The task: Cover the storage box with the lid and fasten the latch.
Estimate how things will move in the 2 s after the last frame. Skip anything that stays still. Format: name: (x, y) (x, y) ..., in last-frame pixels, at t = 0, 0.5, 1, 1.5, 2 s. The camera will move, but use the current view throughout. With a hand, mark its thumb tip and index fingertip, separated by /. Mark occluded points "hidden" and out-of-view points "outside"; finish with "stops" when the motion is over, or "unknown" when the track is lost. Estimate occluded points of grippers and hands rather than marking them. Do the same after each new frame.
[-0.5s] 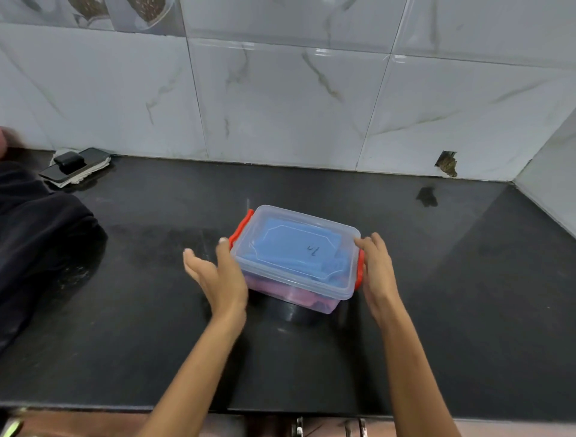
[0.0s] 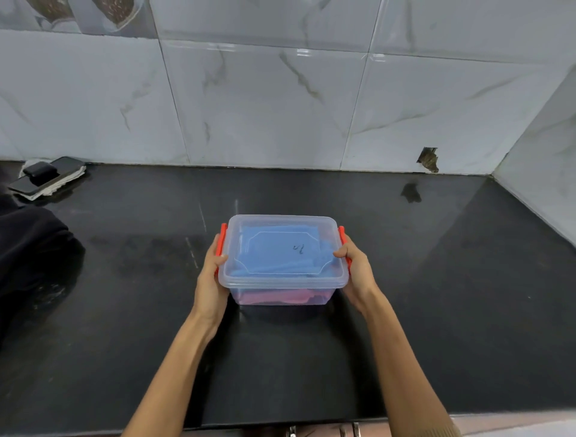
clear plastic storage box with lid and red latches: (283, 258) (281, 257) (312, 258) (424, 269) (440, 260)
left hand: (225, 251)/(232, 230) (212, 249)/(248, 243) (248, 240)/(281, 243) (380, 228)/(391, 234) (407, 234)/(390, 225)
right hand: (332, 253)/(328, 227) (342, 248)/(312, 249) (371, 262)/(350, 260) (491, 305)/(456, 284) (477, 284)/(492, 294)

